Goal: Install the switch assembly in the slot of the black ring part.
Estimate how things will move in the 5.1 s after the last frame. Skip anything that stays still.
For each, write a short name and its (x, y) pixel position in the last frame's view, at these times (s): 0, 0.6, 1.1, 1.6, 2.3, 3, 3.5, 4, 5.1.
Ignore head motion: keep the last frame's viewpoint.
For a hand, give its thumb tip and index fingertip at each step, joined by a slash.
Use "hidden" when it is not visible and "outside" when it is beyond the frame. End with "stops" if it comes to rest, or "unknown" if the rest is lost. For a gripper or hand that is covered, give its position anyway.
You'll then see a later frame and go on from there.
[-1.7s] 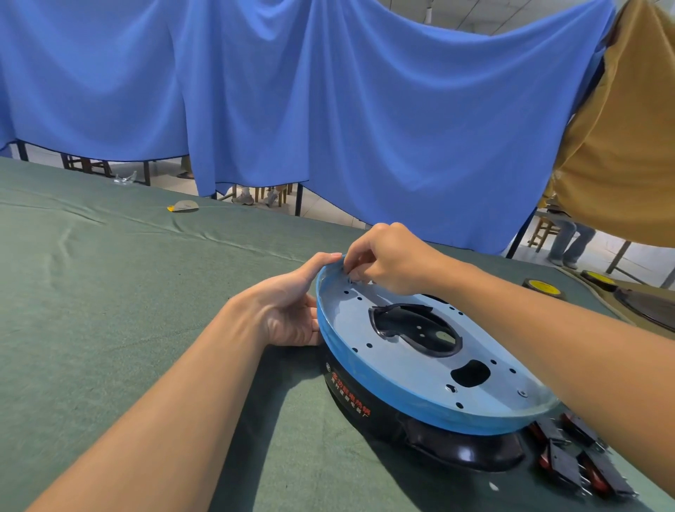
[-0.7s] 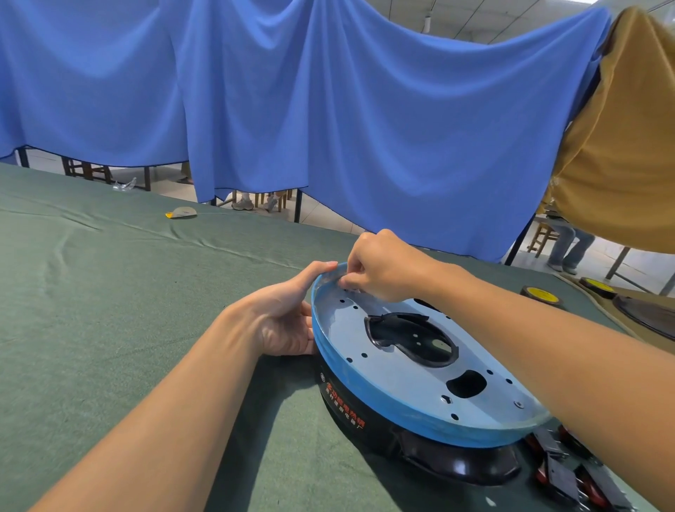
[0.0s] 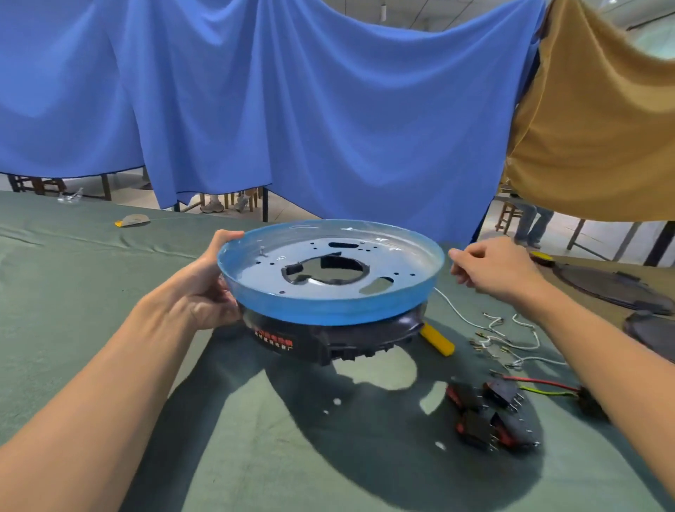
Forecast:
round black base with blue metal plate: (330, 287) (354, 311) (373, 310) (376, 318) stops
yellow-handled screwdriver: (430, 335) (451, 278) (433, 255) (418, 256) (412, 260) (411, 263) (409, 265) (409, 266) (328, 233)
small metal screw: (262, 251) (262, 251) (262, 251) (262, 251) (262, 251) (288, 305) hidden hidden (285, 305)
left hand: (254, 233)/(266, 254) (286, 255)/(282, 291) (294, 259)/(295, 306) (297, 292)/(282, 322) (289, 272)/(293, 275) (287, 292)/(285, 296) (299, 289)/(267, 286) (279, 289)/(285, 293) (287, 261)/(304, 268)
right hand: (450, 248)/(453, 276) (452, 280)/(469, 299) (433, 252)/(434, 277) (418, 253)/(418, 267) (412, 255)/(414, 270) (411, 257)/(413, 272) (411, 261)/(412, 273) (408, 261)/(411, 273) (326, 216)/(340, 207)

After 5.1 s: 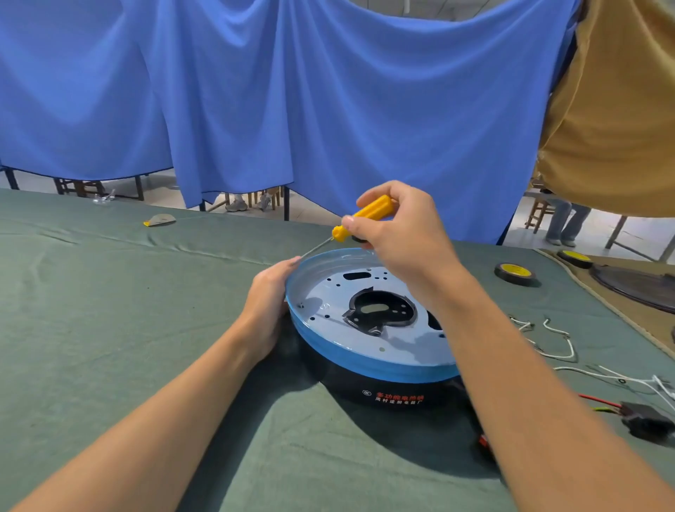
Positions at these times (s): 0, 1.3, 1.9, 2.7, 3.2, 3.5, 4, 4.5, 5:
yellow-handled screwdriver: (343, 232) (319, 239) (313, 244) (302, 248) (300, 249) (296, 248) (302, 248) (308, 246) (302, 246)
left hand: (302, 261)/(320, 268) (297, 263)/(319, 277) (295, 264)/(316, 280) (297, 265)/(315, 283) (299, 262)/(311, 286) (298, 265)/(300, 295) (295, 264)/(300, 297) (293, 268)/(306, 267) (307, 280)/(315, 275)
right hand: (340, 216)/(355, 206) (314, 217)/(319, 181) (310, 225)/(301, 189) (292, 217)/(290, 168) (281, 211)/(273, 181) (286, 219)/(272, 177) (285, 220)/(274, 177) (291, 220)/(294, 190) (286, 211)/(282, 179)

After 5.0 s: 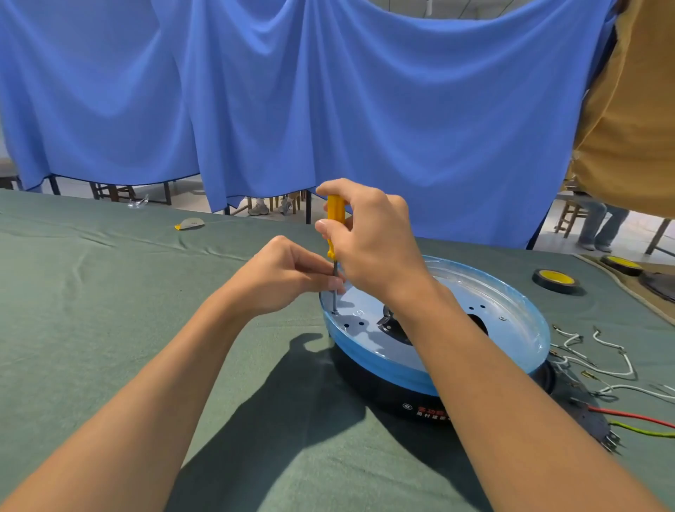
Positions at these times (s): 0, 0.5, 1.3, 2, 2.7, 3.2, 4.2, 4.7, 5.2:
right hand: (320, 215)/(316, 182) (318, 213)/(316, 188) (316, 221)/(307, 181) (315, 218)/(324, 180) (321, 219)/(313, 186) (311, 218)/(321, 200) (311, 216)/(332, 210) (325, 220)/(330, 191) (327, 218)/(316, 185)

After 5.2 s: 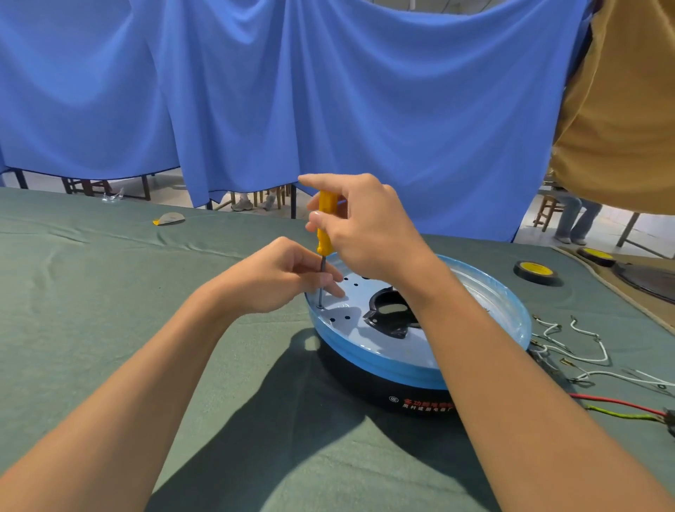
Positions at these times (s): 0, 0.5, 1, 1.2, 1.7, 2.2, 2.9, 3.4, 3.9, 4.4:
left hand: (328, 278)/(341, 286) (333, 279)/(339, 283) (333, 278)/(335, 272) (325, 278)/(337, 280) (331, 277)/(341, 284) (331, 276)/(335, 284) (334, 277)/(335, 285) (336, 274)/(343, 288) (328, 277)/(333, 284) (338, 275)/(341, 284)
right hand: (313, 211)/(301, 177) (302, 210)/(300, 175) (305, 204)/(317, 187) (319, 210)/(318, 195) (309, 202)/(301, 179) (305, 209)/(306, 190) (301, 200)/(315, 198) (300, 208)/(304, 191) (304, 201)/(303, 187) (298, 203)/(310, 195)

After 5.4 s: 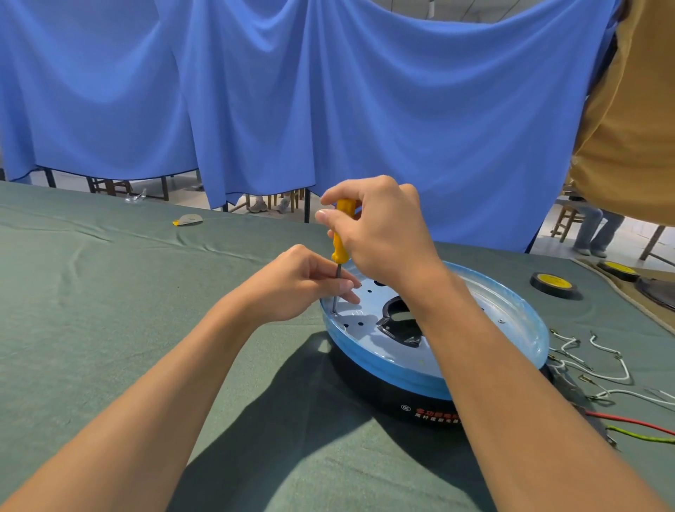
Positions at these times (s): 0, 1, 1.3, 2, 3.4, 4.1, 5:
right hand: (317, 205)/(317, 202) (331, 209)/(321, 190) (321, 206)/(330, 213) (323, 219)/(355, 217) (324, 237)/(343, 237) (337, 249)/(345, 238) (331, 231)/(345, 243)

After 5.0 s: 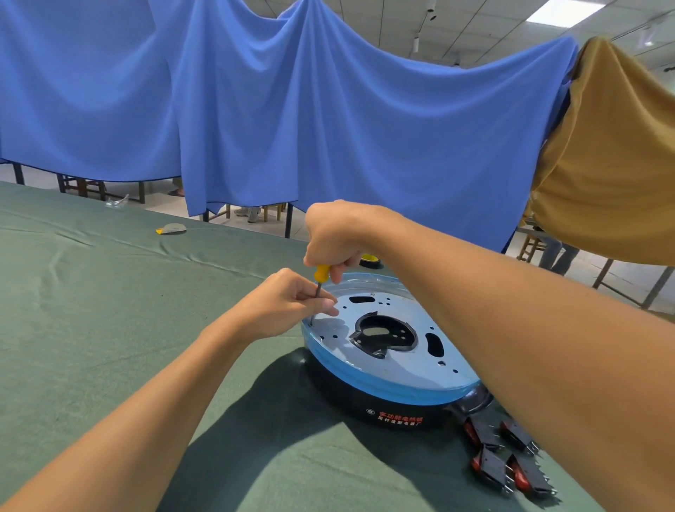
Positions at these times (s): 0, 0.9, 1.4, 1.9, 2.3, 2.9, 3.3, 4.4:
round black base with blue metal plate: (393, 347) (393, 347) (393, 347) (393, 347) (393, 347) (393, 347) (393, 347) (391, 318)
yellow-handled screwdriver: (322, 273) (323, 274) (325, 276) (324, 274) (325, 274) (326, 275) (324, 281) (456, 270)
left hand: (332, 303)/(337, 310) (327, 303)/(334, 308) (329, 303)/(336, 308) (309, 279)/(316, 293) (313, 289)/(313, 311) (312, 286)/(310, 311) (311, 290)/(307, 317) (335, 271)/(326, 283)
right hand: (313, 252)/(325, 264) (314, 259)/(329, 264) (315, 260)/(331, 264) (313, 252)/(325, 250) (319, 261)/(332, 256) (321, 266)/(332, 261) (316, 260)/(332, 272) (459, 266)/(450, 278)

